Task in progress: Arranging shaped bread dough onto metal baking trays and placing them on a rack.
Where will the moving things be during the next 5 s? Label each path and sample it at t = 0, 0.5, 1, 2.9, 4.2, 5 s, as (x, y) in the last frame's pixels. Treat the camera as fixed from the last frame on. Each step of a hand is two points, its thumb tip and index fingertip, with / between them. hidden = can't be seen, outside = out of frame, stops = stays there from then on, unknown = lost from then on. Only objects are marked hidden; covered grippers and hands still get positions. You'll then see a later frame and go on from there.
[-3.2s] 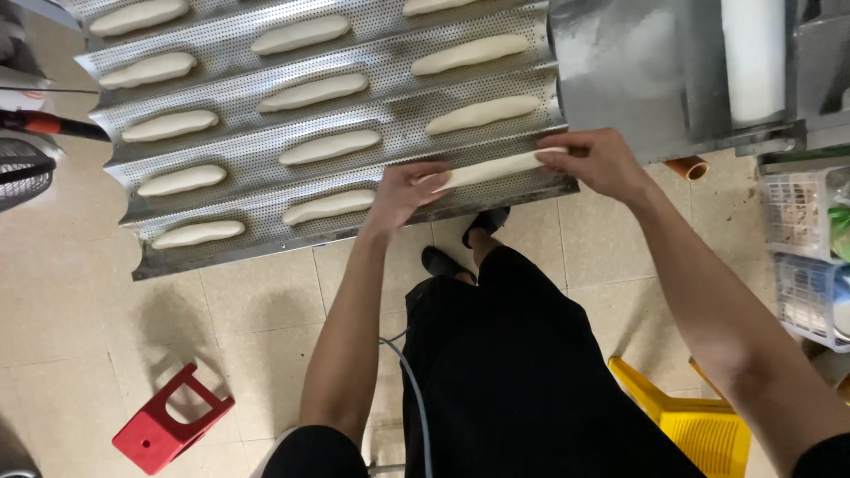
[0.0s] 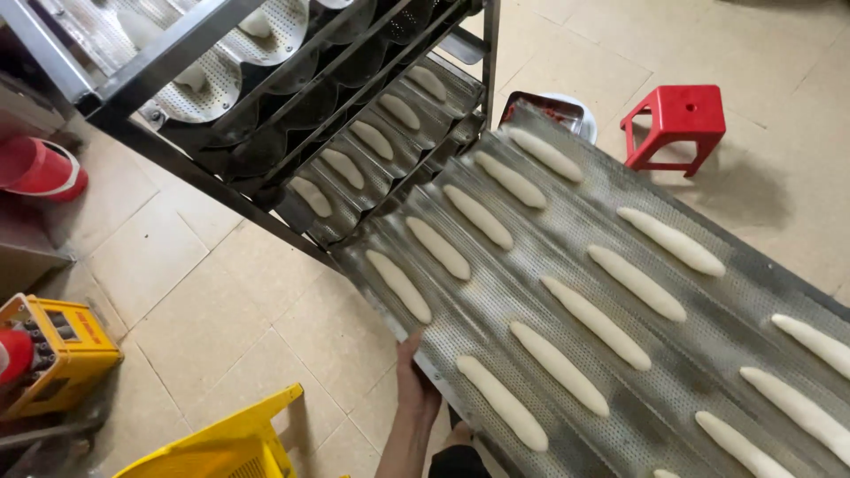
perforated metal baking tray: (598, 325) (602, 257) (554, 233) hidden hidden hidden
shaped dough roll: hidden (694, 401) (593, 384) hidden hidden hidden
left hand: (416, 338)/(430, 325) (444, 300)/(457, 294) (392, 275)/(411, 273) (520, 308)/(519, 285) outside outside

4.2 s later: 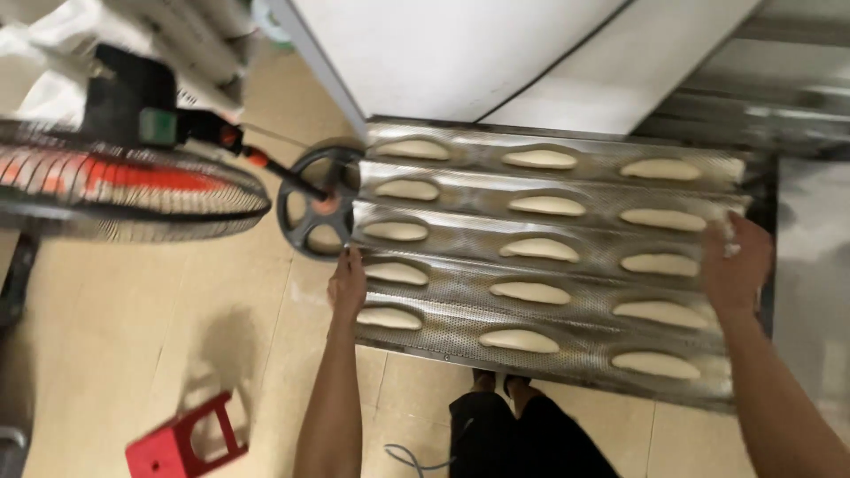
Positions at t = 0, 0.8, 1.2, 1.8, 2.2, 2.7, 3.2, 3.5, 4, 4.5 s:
perforated metal baking tray: (542, 255) (433, 201) stops
shaped dough roll: (414, 149) (397, 147) (401, 137) (394, 130) (365, 115) stops
shaped dough roll: (405, 190) (405, 190) (405, 190) (405, 190) (405, 190) (399, 173) (384, 158) (375, 158) (329, 144) (329, 144)
shaped dough roll: (394, 231) (394, 231) (394, 231) (394, 231) (394, 231) (394, 231) (394, 231) (394, 231) (394, 231) (381, 207)
left hand: (352, 253)/(348, 253) (396, 128)/(399, 132) (414, 140)/(414, 135) (396, 136)/(390, 137) (371, 137)/(368, 138) (406, 174)/(410, 170) (377, 166)/(384, 162) (373, 172)/(371, 167) (364, 175)/(365, 170) (391, 212)/(393, 205)
right hand: (713, 233)/(727, 219) (410, 158)/(408, 150) (431, 158)/(428, 138) (446, 149)/(452, 139) (404, 170)/(399, 161) (420, 188)/(419, 168) (444, 180)/(447, 170) (450, 179)/(451, 172) (386, 209)/(380, 197) (404, 228)/(408, 205)

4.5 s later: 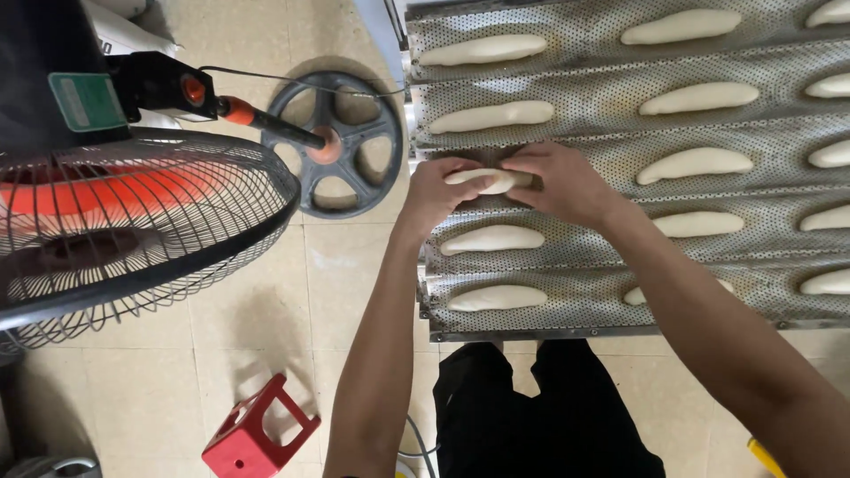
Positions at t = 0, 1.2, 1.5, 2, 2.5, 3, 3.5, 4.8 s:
shaped dough roll: (486, 179) (497, 159) (474, 128) stops
shaped dough roll: (491, 240) (491, 240) (446, 229) (481, 219) (482, 210) (475, 172) stops
shaped dough roll: (497, 299) (497, 299) (497, 299) (497, 299) (497, 299) (497, 299) (475, 261) (520, 205)
left hand: (492, 181)/(478, 168) (454, 168)/(449, 159) (444, 195)/(439, 187) (483, 208)/(473, 195) (458, 208)/(446, 192) (444, 204)/(428, 192) (468, 237)/(465, 226) (473, 187)/(451, 183)
right hand: (507, 196)/(501, 164) (547, 161)/(547, 143) (460, 222)/(446, 211) (506, 219)/(498, 192) (531, 202)/(526, 185) (479, 248)/(471, 236) (491, 248)/(480, 221) (603, 158)/(598, 141)

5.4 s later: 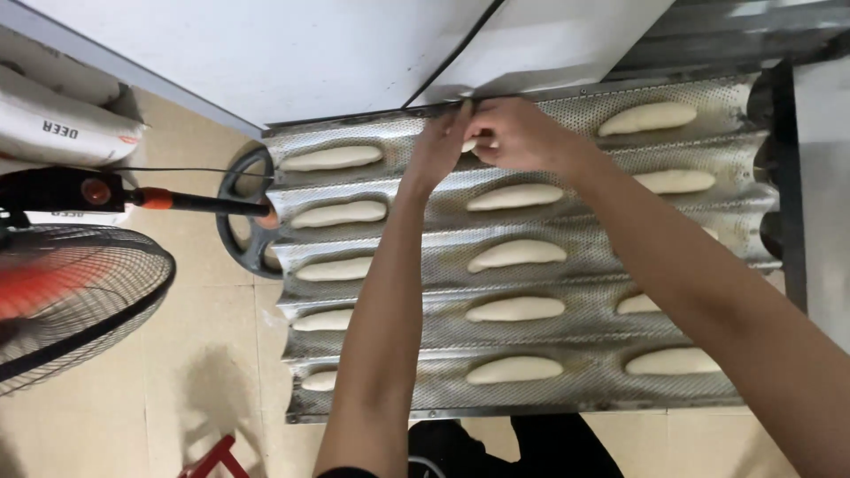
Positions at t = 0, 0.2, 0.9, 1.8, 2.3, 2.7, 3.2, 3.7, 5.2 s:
shaped dough roll: (473, 142) (487, 139) (494, 148) (482, 137) stops
shaped dough roll: (515, 198) (515, 198) (515, 198) (501, 205) (500, 200) (498, 196) (480, 192) stops
shaped dough roll: (517, 255) (517, 255) (517, 255) (517, 255) (517, 255) (517, 255) (474, 263) (496, 250) (479, 245)
shaped dough roll: (515, 309) (515, 309) (515, 309) (515, 309) (515, 309) (515, 309) (515, 309) (515, 309) (480, 309)
left hand: (470, 109)/(473, 116) (490, 140)/(478, 129) (460, 147)/(451, 141) (488, 178)/(498, 190) (480, 192)/(470, 188) (458, 205)/(433, 200) (470, 243)/(470, 237) (498, 255)/(486, 229) (482, 309)/(476, 290)
right hand: (478, 150)/(471, 139) (503, 151)/(490, 127) (526, 146)/(531, 132) (487, 222)/(479, 196) (524, 207)/(519, 181) (546, 193)/(543, 181) (484, 270)/(472, 260) (525, 271)/(522, 241) (507, 317)/(503, 289)

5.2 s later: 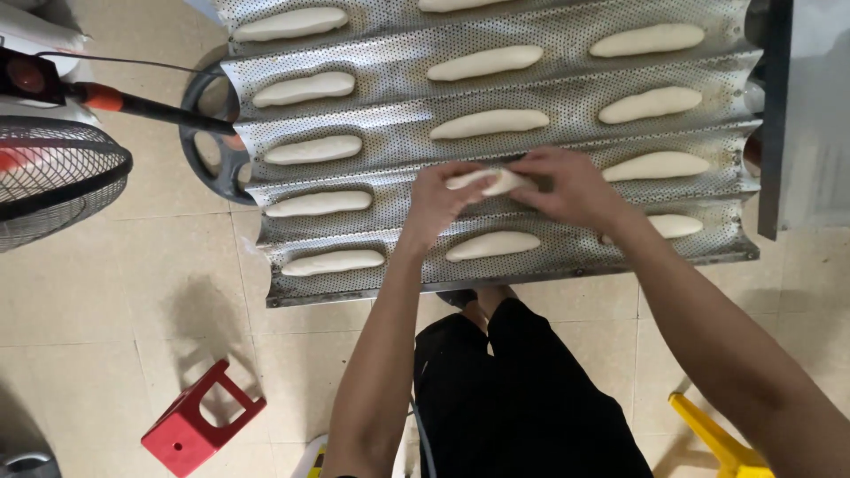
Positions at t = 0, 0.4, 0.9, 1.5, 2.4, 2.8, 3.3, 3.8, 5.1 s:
shaped dough roll: (493, 246) (493, 246) (493, 246) (489, 230) (483, 223) (627, 130) stops
shaped dough roll: (647, 40) (647, 40) (647, 40) (647, 40) (647, 40) (647, 40) (647, 40) (647, 40) (638, 14)
left hand: (491, 179)/(483, 168) (465, 177)/(455, 169) (442, 180)/(424, 173) (493, 220)/(486, 213) (445, 218)/(432, 206) (456, 181)/(439, 173) outside outside outside
right hand: (515, 195)/(510, 168) (535, 178)/(533, 162) (526, 176)/(523, 163) (512, 238)/(504, 209) (534, 205)/(534, 191) (582, 154)/(576, 140) outside outside (639, 42)/(627, 29)

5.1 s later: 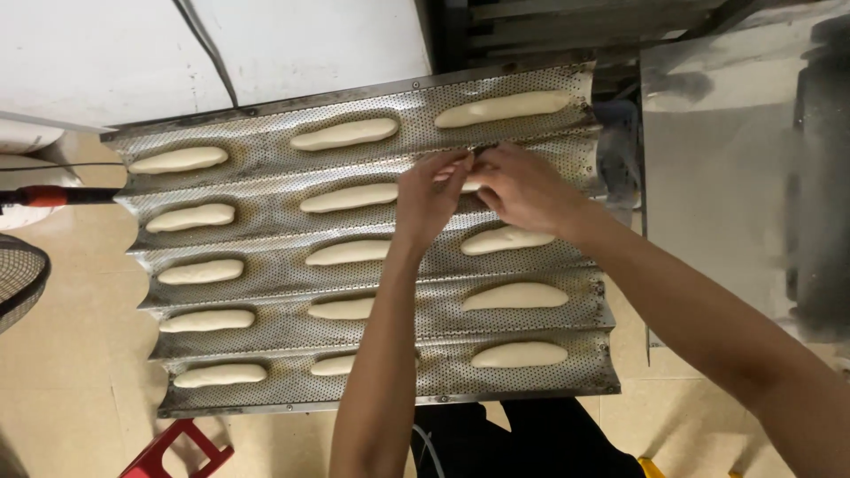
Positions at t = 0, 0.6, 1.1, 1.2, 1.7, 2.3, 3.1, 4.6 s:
shaped dough roll: (467, 182) (514, 168) (510, 183) (510, 185) (499, 190) stops
shaped dough roll: (506, 240) (506, 240) (506, 240) (506, 240) (474, 243) (509, 233) (505, 234) (511, 219)
shaped dough roll: (515, 296) (515, 296) (515, 296) (515, 296) (515, 296) (515, 296) (515, 296) (525, 272)
left hand: (470, 161)/(473, 152) (516, 158)/(506, 149) (465, 183)/(455, 173) (464, 187)/(449, 176) (470, 221)/(463, 213) (511, 233)/(500, 212) (456, 239)/(450, 230) (493, 277)/(488, 260)
right hand: (483, 195)/(472, 183) (548, 183)/(538, 156) (568, 173)/(566, 158) (564, 174)/(564, 160) (488, 251)/(477, 241) (540, 245)/(532, 220) (563, 230)/(557, 218) (569, 272)/(569, 256)

